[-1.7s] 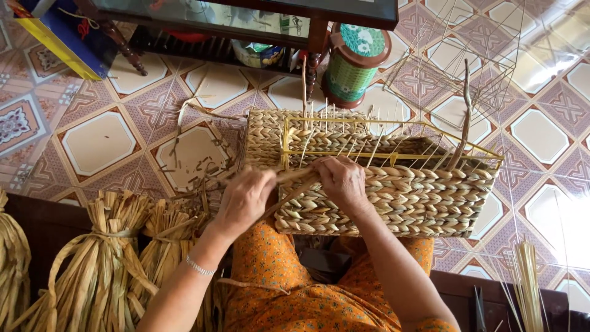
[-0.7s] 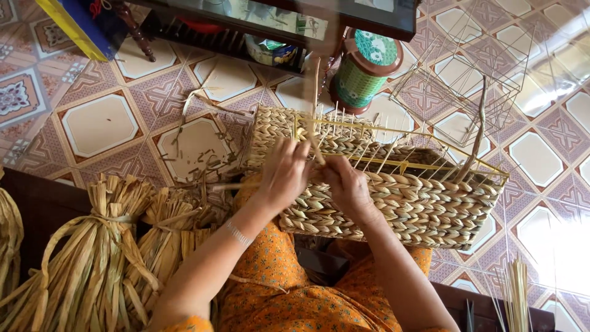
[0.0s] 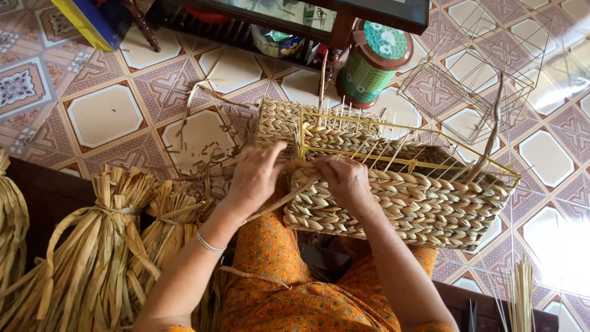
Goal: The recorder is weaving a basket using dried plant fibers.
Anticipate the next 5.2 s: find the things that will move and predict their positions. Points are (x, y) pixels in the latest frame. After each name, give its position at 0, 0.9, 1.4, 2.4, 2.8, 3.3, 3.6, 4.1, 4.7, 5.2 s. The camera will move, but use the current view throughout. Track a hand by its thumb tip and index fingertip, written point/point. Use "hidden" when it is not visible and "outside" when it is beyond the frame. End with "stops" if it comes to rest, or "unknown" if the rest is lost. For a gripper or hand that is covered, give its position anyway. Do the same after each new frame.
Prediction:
woven basket with yellow wire frame: (398, 186) (392, 189) (393, 186) (390, 190) (390, 188) (391, 188) (391, 188) (388, 188) (387, 170) (376, 154)
dried fiber weaving strands: (295, 180) (306, 146) (306, 163) (296, 173) (292, 177) (283, 173) (281, 174) (290, 168) (327, 152) (464, 192)
left hand: (280, 163)/(284, 151) (298, 157)/(305, 156) (308, 165)/(314, 162) (284, 157)/(290, 160) (291, 173)/(294, 174) (289, 202)/(278, 178) (288, 196)/(285, 179) (280, 153)/(281, 155) (251, 172)/(250, 165) (270, 161)/(258, 136)
right hand: (318, 167)/(316, 163) (317, 160)/(320, 151) (303, 171)/(310, 163) (318, 169)/(326, 161) (310, 171)/(310, 165) (311, 166)/(315, 162) (308, 166)/(313, 163) (305, 168)/(309, 165) (390, 123)/(415, 130) (545, 129)/(578, 141)

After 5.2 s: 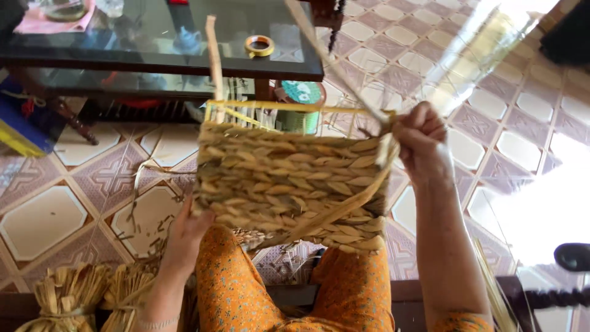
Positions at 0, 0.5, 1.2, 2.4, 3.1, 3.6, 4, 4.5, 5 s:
woven basket with yellow wire frame: (293, 180) (294, 211) (304, 218) (296, 215) (300, 215) (300, 218) (299, 216) (304, 219) (299, 214)
dried fiber weaving strands: (364, 189) (326, 164) (335, 206) (339, 210) (332, 211) (321, 196) (329, 173) (330, 204) (318, 211)
left hand: (209, 213)/(197, 194) (230, 259)/(198, 232) (339, 218)/(345, 212) (312, 207)/(324, 197) (316, 240)/(320, 232) (342, 231)/(345, 230) (354, 197)/(355, 192) (320, 211)/(322, 195) (287, 224)/(284, 213)
right hand: (395, 127)/(414, 129) (385, 196)/(381, 171) (376, 210)/(372, 194) (362, 197)/(361, 199) (370, 209)/(356, 196) (365, 204)/(361, 199) (366, 203)/(366, 201) (361, 209)/(357, 206) (355, 193)/(359, 193)

